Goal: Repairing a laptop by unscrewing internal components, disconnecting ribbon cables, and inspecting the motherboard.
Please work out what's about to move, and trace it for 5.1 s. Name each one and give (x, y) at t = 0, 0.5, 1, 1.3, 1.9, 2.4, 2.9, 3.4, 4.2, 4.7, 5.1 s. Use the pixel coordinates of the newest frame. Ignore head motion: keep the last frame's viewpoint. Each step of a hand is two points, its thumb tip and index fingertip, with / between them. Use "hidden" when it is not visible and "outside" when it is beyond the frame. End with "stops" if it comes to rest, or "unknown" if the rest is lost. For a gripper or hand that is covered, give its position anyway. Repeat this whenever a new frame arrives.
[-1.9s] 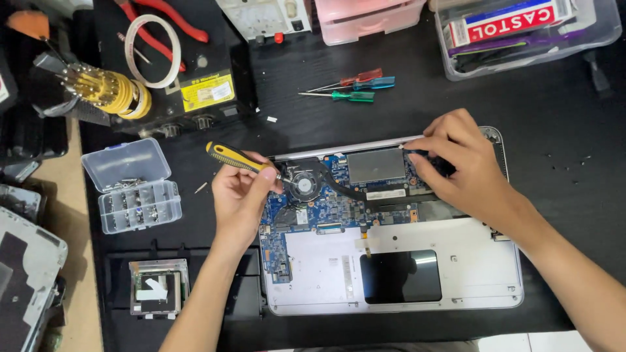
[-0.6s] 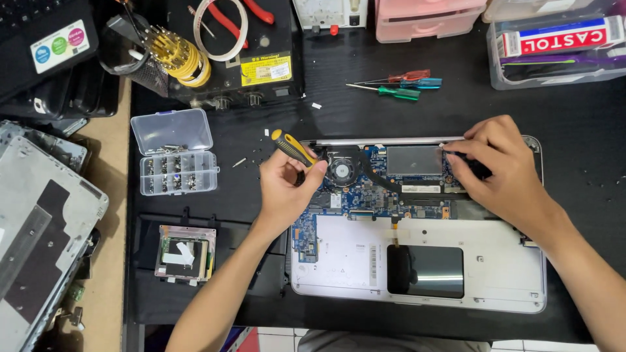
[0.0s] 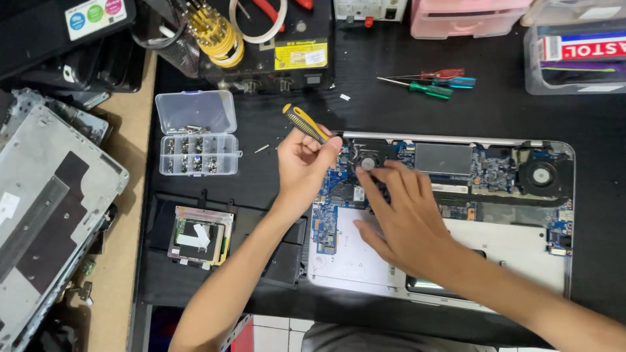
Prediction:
yellow and black screwdriver: (309, 126) (304, 124) (305, 127) (312, 135) (323, 142) (337, 152) (339, 152) (320, 137) (325, 141) stops
left hand: (337, 138)/(331, 140) (332, 135)/(326, 135) (334, 140)/(327, 136) (336, 148)/(328, 148) (347, 155)/(336, 155) (360, 163)/(344, 166) (362, 164)/(347, 165) (343, 149)/(330, 153) (345, 153)/(326, 163) stops
right hand: (356, 221)/(359, 172) (340, 239)/(354, 189) stops

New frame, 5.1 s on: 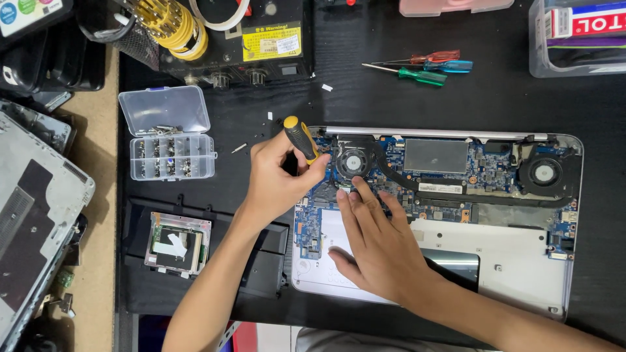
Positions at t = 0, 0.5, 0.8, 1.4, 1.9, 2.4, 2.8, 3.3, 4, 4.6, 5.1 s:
yellow and black screwdriver: (303, 142) (303, 143) (302, 143) (303, 146) (303, 145) (291, 152) (303, 171) (309, 172) (302, 166) (312, 170) (297, 253)
left hand: (327, 155)/(303, 166) (327, 155)/(301, 168) (326, 154)/(301, 167) (328, 156)/(305, 167) (327, 156)/(306, 165) (329, 173)/(319, 160) (343, 193)/(330, 176) (348, 194)/(336, 180) (345, 193)/(335, 176) (353, 197)/(344, 179) (355, 256)/(331, 239)
right hand: (328, 247)/(339, 196) (328, 247)/(339, 196) (327, 247)/(339, 195) (328, 247)/(339, 196) (328, 247)/(339, 196) (357, 211)/(356, 188) (353, 211)/(357, 202) (359, 209)/(354, 207) (355, 215)/(347, 193) (360, 209)/(357, 208) (420, 240)/(395, 239)

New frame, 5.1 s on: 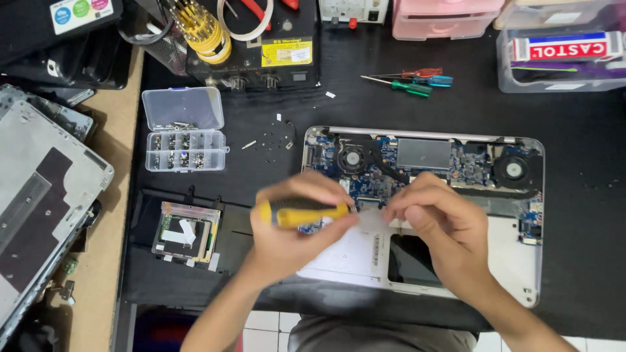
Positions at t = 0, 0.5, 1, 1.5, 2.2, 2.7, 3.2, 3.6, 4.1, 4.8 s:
yellow and black screwdriver: (311, 214) (360, 316) (347, 324) outside outside outside outside outside outside (368, 346)
left hand: (358, 220)/(340, 201) (422, 310)/(398, 291) (414, 324)/(387, 301) outside/(398, 334) outside/(396, 341) (426, 349)/(398, 331) (433, 340)/(402, 327) (428, 336)/(398, 325) (428, 334)/(402, 326) (425, 316)/(395, 303)
right hand: (410, 208)/(390, 211) (446, 253)/(430, 231) (451, 281)/(438, 283) (436, 278)/(435, 299) (444, 286)/(431, 294) (441, 274)/(429, 282) (441, 271)/(427, 275) (443, 259)/(425, 273) (441, 265)/(426, 270) (424, 257)/(418, 263)

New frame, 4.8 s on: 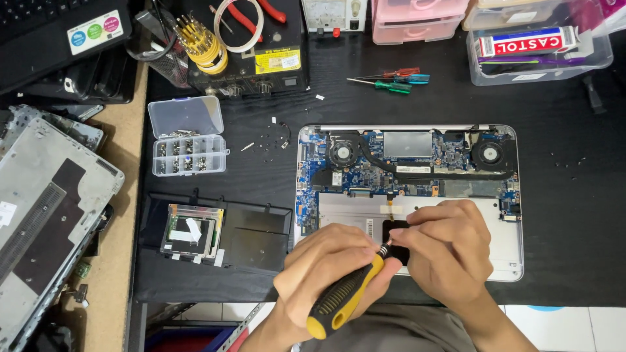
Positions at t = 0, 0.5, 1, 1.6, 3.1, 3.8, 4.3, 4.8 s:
yellow and black screwdriver: (350, 291) (343, 280) (305, 261) (305, 259) (246, 168) (282, 129) (291, 137) (293, 138)
left hand: (398, 264)/(371, 253) (393, 259)/(366, 244) (361, 261)/(333, 242) (360, 261)/(331, 242) (288, 172)/(276, 162) (299, 141)/(295, 138) (306, 147)/(301, 145) (307, 148)/(302, 147)
right hand: (401, 224)/(397, 230) (399, 217)/(392, 222) (412, 240)/(372, 234) (397, 240)/(377, 257) (394, 189)/(372, 174) (343, 185)/(338, 174) stops

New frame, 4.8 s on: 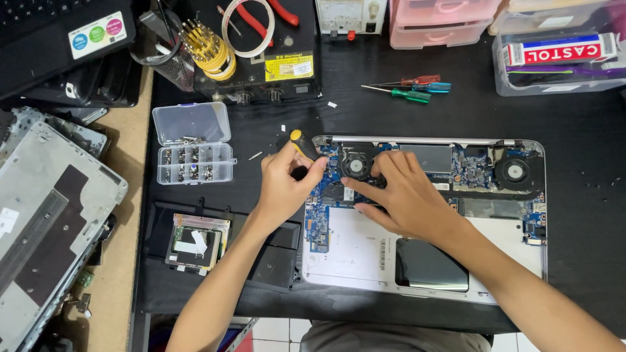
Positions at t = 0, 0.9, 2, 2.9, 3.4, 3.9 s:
yellow and black screwdriver: (306, 149) (320, 160) (325, 160) (322, 162) stops
left hand: (321, 159)/(316, 158) (329, 168)/(319, 173) (336, 174)/(316, 174) (327, 169)/(338, 161) (326, 172)/(325, 174) (341, 180)/(326, 168)
right hand: (357, 204)/(352, 187) (357, 206)/(351, 186) (310, 165)/(311, 156) (310, 172)/(303, 155) (313, 164)/(306, 150) (312, 165)/(312, 150)

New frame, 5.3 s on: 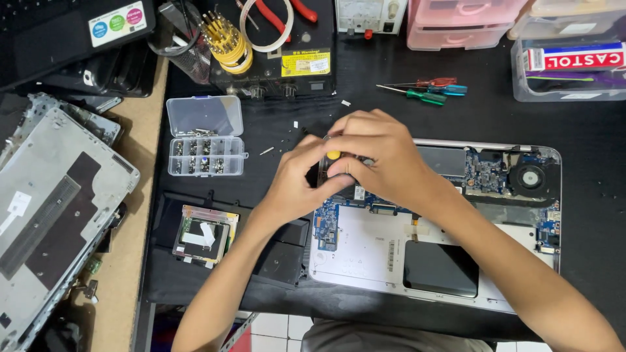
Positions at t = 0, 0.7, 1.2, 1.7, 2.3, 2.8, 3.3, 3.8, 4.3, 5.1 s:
yellow and black screwdriver: (333, 157) (333, 159) (335, 162) (338, 162) (337, 161) (333, 161) (330, 164) (326, 159) (342, 151) (313, 150)
left hand: (351, 175)/(346, 155) (343, 168)/(342, 161) (340, 169)/(345, 158) (346, 171)/(342, 161) (349, 168)/(337, 166) (344, 167)/(337, 169) (345, 169)/(339, 168) (343, 173)/(339, 161) (354, 169)/(327, 170) (329, 162)/(305, 163)
right hand: (322, 167)/(318, 150) (325, 168)/(317, 147) (323, 174)/(316, 159) (319, 179)/(326, 159) (323, 175)/(318, 156) (316, 174)/(320, 155) (312, 180)/(317, 158) (423, 165)/(425, 128) (502, 143)/(508, 124) (581, 111)/(543, 143)

